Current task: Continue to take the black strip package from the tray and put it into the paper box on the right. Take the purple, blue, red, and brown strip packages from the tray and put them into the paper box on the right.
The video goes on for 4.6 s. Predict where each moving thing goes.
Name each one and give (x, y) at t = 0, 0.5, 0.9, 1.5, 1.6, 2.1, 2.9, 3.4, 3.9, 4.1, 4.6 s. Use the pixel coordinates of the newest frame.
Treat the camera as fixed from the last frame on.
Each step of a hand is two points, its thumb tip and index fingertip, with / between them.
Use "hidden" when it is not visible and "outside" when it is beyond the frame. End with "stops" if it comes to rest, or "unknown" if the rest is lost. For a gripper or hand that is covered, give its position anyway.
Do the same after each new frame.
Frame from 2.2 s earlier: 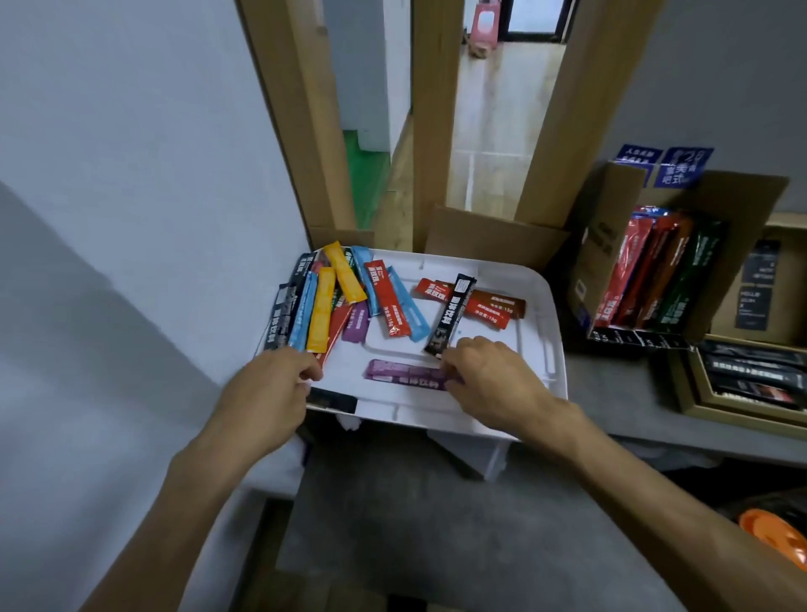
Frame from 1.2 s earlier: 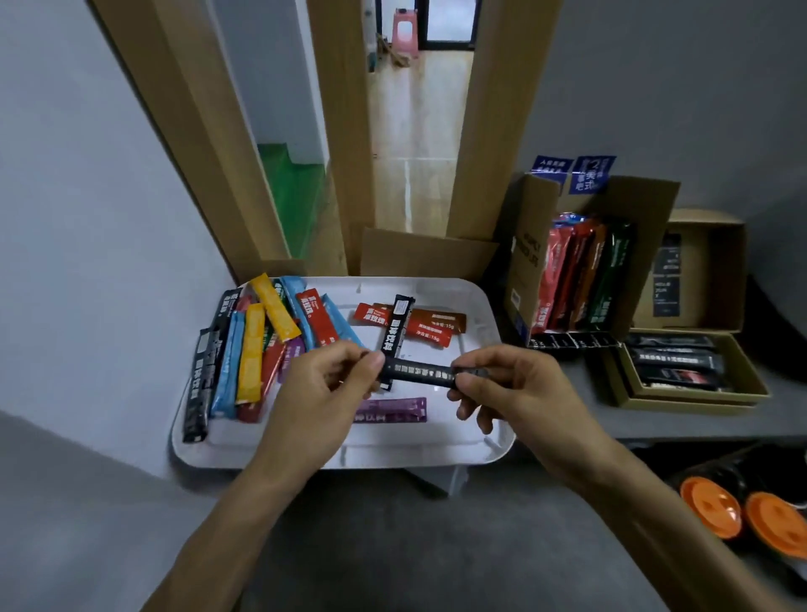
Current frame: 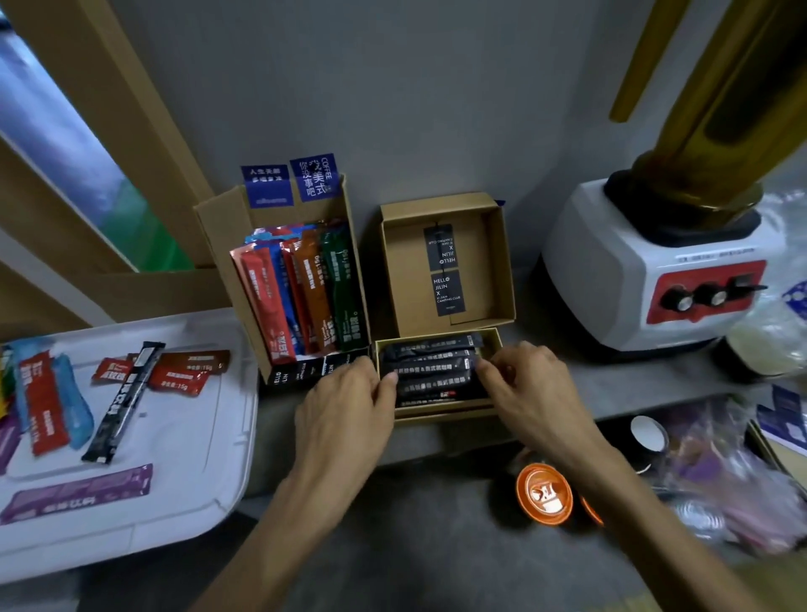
purple stick packet: (78, 493) (78, 493) (78, 493) (78, 493) (78, 493) (74, 499) (53, 495) (80, 451) (335, 394) (433, 368) (478, 290)
black stick packet with bold white lettering: (124, 401) (124, 401) (124, 401) (126, 394) (141, 370) (105, 335) (146, 362) (287, 376) (473, 394) (564, 387) (628, 342)
red stick packet: (151, 376) (151, 376) (151, 376) (125, 371) (132, 369) (99, 324) (152, 326) hidden hidden hidden hidden
brown stick packet: (183, 362) (183, 362) (183, 362) (201, 359) (185, 355) (107, 339) hidden hidden hidden hidden hidden
red stick packet: (43, 401) (43, 401) (43, 401) (43, 401) (43, 401) (43, 401) (113, 357) (158, 467) (440, 413) (524, 395) (588, 361)
light blue stick packet: (19, 380) (19, 380) (19, 380) (19, 380) (19, 380) (19, 380) (103, 338) (156, 414) (432, 382) (525, 356) (593, 311)
left hand: (392, 369)/(376, 398) (406, 385)/(405, 377) (94, 487)/(104, 470) (36, 519)/(37, 489) (40, 512)/(47, 466) (40, 505)/(41, 498) (22, 505)/(31, 485) (52, 480)/(45, 468) (296, 439)/(264, 378) (398, 413)/(384, 363) (476, 288)/(481, 290)
right hand: (472, 360)/(480, 381) (468, 363)/(489, 365) (219, 452)/(226, 454) (111, 408)/(137, 374) (124, 387)/(145, 366) (75, 347)/(110, 343) (73, 342)/(101, 316) (106, 419)/(164, 390) (405, 370)/(428, 341) (498, 353)/(514, 333) (568, 319)/(571, 306)

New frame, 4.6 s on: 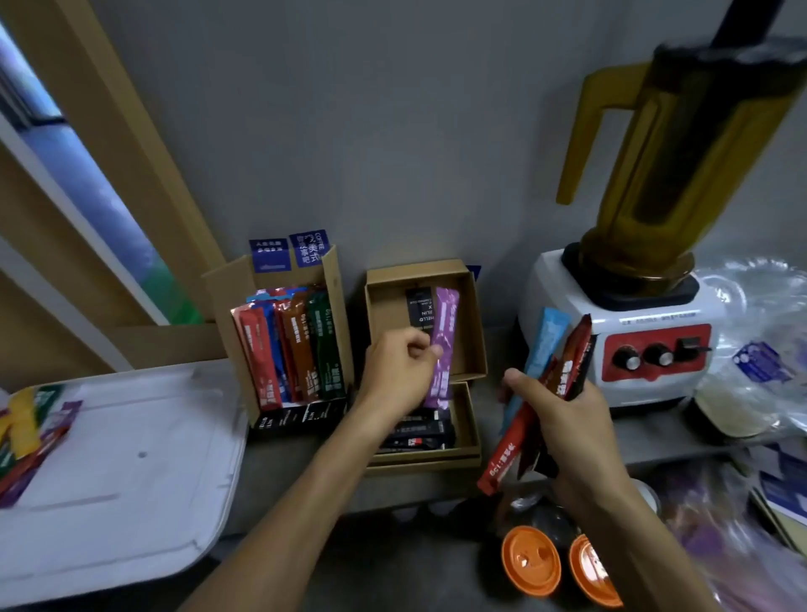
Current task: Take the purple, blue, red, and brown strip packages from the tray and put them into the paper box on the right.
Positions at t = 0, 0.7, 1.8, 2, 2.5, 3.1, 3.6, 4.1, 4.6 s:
purple stick packet: (441, 347) (459, 324) (470, 312) stops
black stick packet with bold white lettering: (565, 397) (574, 378) (569, 389) (567, 385) (566, 363) (548, 341) (541, 375) (563, 369) (564, 378)
red stick packet: (530, 414) (545, 409) (532, 413) (530, 408) (539, 392) (518, 358) (512, 383) (516, 379) (535, 400)
light blue stick packet: (533, 368) (536, 371) (468, 339) (458, 331) (458, 393) (450, 355) (444, 327) stops
light blue stick packet: hidden hidden hidden hidden hidden hidden hidden (506, 364) (460, 360)
left hand: (439, 345)/(444, 346) (459, 327)/(460, 321) (411, 294)/(432, 303) (437, 318)/(444, 313) (473, 375)/(483, 368) (459, 332)/(463, 333) (439, 308)/(432, 305) (491, 378)/(497, 386) (427, 369)/(442, 354)
right hand: (510, 375)/(517, 363) (521, 369)/(529, 363) (503, 380)/(515, 369) (505, 370)/(512, 362) (504, 368)/(515, 360) (496, 329)/(495, 333) (497, 353)/(492, 348) (528, 332)/(508, 318) (513, 348)/(501, 358)

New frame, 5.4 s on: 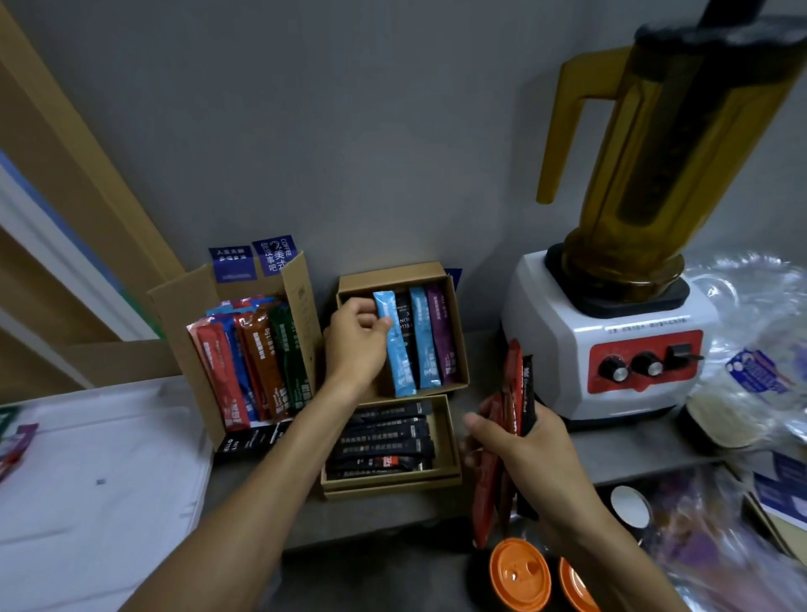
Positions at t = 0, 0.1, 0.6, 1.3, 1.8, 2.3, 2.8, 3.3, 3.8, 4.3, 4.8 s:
black stick packet with bold white lettering: (526, 423) (528, 425) (531, 418) (558, 388) (543, 383) (546, 388) (542, 401) (529, 414) (535, 383) (519, 406) (513, 412)
red stick packet: hidden hidden hidden (553, 363) (529, 359) (531, 357) (528, 364) (524, 378) (518, 382) (501, 412) (498, 419)
brown stick packet: hidden hidden hidden (516, 405) (496, 435) (505, 445) (511, 451) (490, 419) (450, 390) (411, 385) (368, 335)
red stick packet: (497, 448) (502, 449) (497, 445) (483, 399) (448, 368) (419, 373) (378, 342) (381, 336) (377, 328) stops
left hand: (386, 313)/(380, 303) (395, 312)/(390, 301) (408, 335)/(397, 300) (441, 433)/(446, 433) (389, 408)/(393, 383) (380, 377)/(360, 352) (368, 315)/(362, 291) (393, 340)/(386, 311) (424, 424)/(438, 408) (366, 372)/(366, 348) (361, 295)/(360, 271)
right hand: (471, 416)/(474, 414) (475, 415)/(476, 413) (488, 391)/(476, 404) (507, 359)/(499, 369) (521, 336)/(486, 373) (482, 381)/(472, 377) (484, 385)/(478, 378) (511, 353)/(488, 385) (506, 337)/(482, 372) (459, 408)/(455, 396) (461, 401)/(456, 406)

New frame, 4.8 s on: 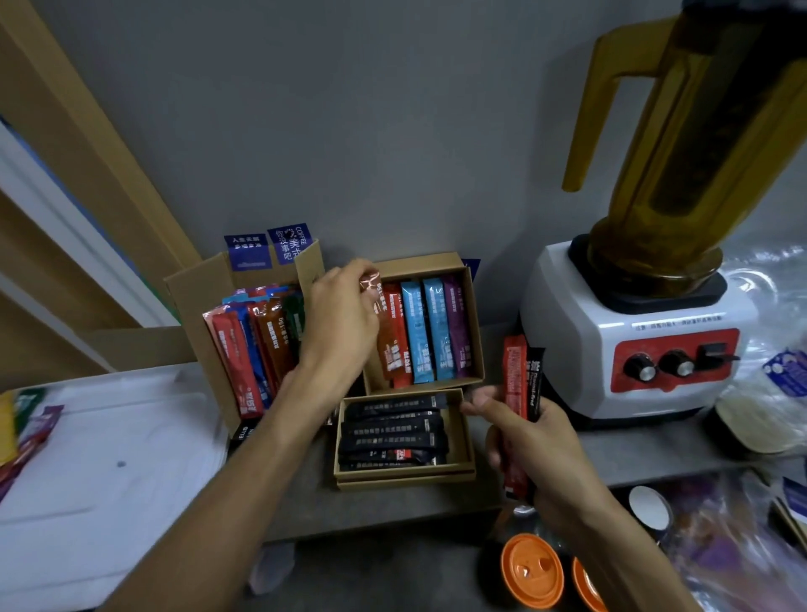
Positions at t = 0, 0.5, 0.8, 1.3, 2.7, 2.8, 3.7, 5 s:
black stick packet with bold white lettering: (532, 410) (534, 409) (524, 411) (513, 433) (521, 398) (512, 391) (459, 377) (431, 329)
red stick packet: (516, 416) (519, 412) (504, 410) (447, 372) (458, 326) stops
brown stick packet: (383, 328) (385, 354) (372, 332) stops
left hand: (376, 286)/(375, 261) (388, 320)/(386, 291) (444, 317)/(448, 310) (414, 297)/(442, 313) (456, 305)/(452, 314) (460, 303)/(453, 316) (424, 322)/(421, 305) (246, 397)/(249, 406)
right hand: (477, 397)/(472, 402) (488, 383)/(486, 413) (499, 377)/(460, 383) (456, 418)/(456, 412) (526, 373)/(513, 379) (515, 369)/(505, 379) (482, 400)/(478, 381) (348, 424)/(338, 425)

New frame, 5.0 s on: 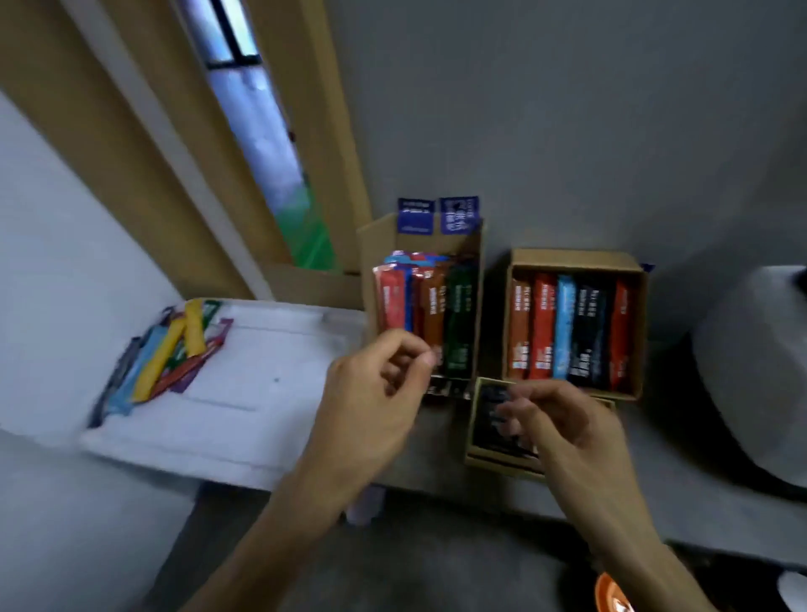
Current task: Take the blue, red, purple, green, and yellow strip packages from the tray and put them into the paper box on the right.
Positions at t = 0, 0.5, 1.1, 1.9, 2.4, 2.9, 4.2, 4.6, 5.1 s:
light blue stick packet: (136, 370) (136, 370) (136, 370) (145, 375) (150, 378) (200, 375) (607, 399) (578, 311) (584, 331)
red stick packet: (184, 368) (184, 368) (187, 363) (193, 348) (214, 376) (242, 364) (678, 394) (706, 425) (688, 427)
purple stick packet: hidden hidden (151, 339) (168, 318) (186, 312) (207, 304) (755, 398) (764, 428) (738, 436)
purple stick packet: (202, 355) (202, 355) (202, 355) (211, 369) (217, 377) hidden hidden hidden (683, 488)
green stick packet: (192, 331) (192, 331) (192, 331) (214, 308) (235, 299) (258, 290) (758, 391) (762, 408) (740, 420)
yellow stick packet: (194, 327) (194, 327) (231, 319) (209, 330) (202, 334) (268, 295) (762, 421) (775, 442) (749, 451)
yellow stick packet: (159, 358) (159, 358) (190, 349) (194, 363) (210, 361) hidden (715, 464) (763, 490) (733, 500)
left hand: (428, 355)/(431, 364) (150, 413)/(150, 392) (158, 396)/(150, 377) (168, 363)/(182, 353) (172, 403)/(163, 379) (203, 393)/(198, 386) (587, 416)/(595, 402) (578, 277)/(574, 283) (580, 311)/(573, 294)
right hand: (513, 406)/(506, 404) (186, 355)/(198, 362) (225, 319)/(225, 327) (187, 322)/(207, 340) (177, 338)/(200, 330) (234, 300)/(232, 300) (671, 376)/(683, 357) (699, 395)/(718, 380) (683, 403)/(682, 386)

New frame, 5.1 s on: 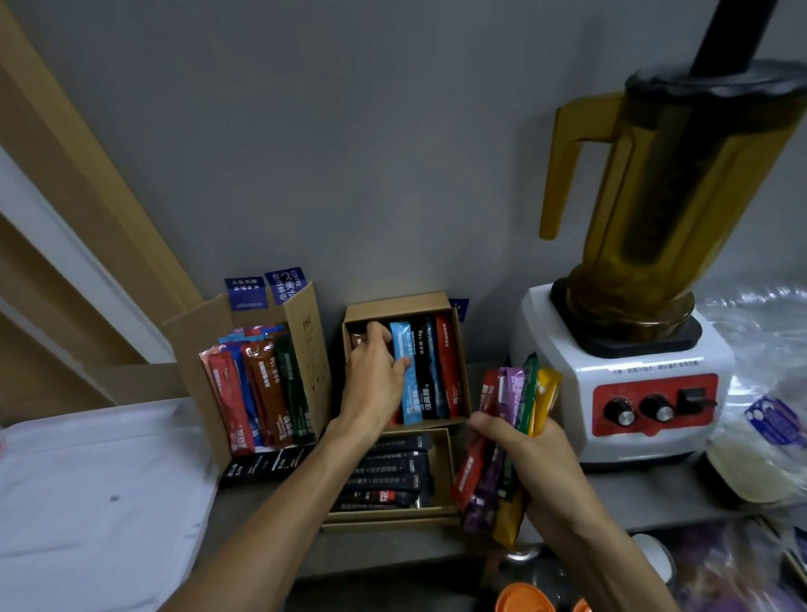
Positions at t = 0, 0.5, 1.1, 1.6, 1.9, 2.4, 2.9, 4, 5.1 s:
red stick packet: (478, 442) (455, 399) (405, 387) (382, 371) (386, 373) (381, 367) stops
purple stick packet: (498, 442) (480, 421) (480, 443) (484, 454) (483, 455) (485, 420) (447, 401) (376, 387) (364, 371)
purple stick packet: (485, 498) (459, 460) (465, 490) (468, 508) (468, 511) (462, 465) (496, 469) (486, 523) (475, 440)
green stick packet: (520, 423) (506, 403) (502, 422) (505, 432) (503, 436) (510, 406) (527, 404) (482, 447) (535, 412)
yellow stick packet: (530, 448) (515, 428) (515, 451) (515, 462) (513, 464) (515, 433) (542, 431) (508, 471) (543, 439)
yellow stick packet: (514, 498) (489, 470) (497, 496) (497, 508) (496, 511) (489, 475) (522, 476) (509, 522) (512, 478)
left hand: (406, 352)/(396, 339) (451, 435)/(449, 422) (364, 375)/(360, 360) (378, 335)/(374, 314) (390, 355)/(387, 327) (455, 431)/(450, 437) (382, 436)/(384, 399) (352, 350)/(353, 332) (437, 414)/(437, 415)
right hand: (474, 420)/(475, 405) (466, 384)/(459, 375) (462, 414)/(464, 407) (464, 425)/(468, 422) (464, 424)/(465, 424) (486, 376)/(465, 388) (503, 368)/(486, 386) (446, 438)/(443, 437) (513, 380)/(490, 364)

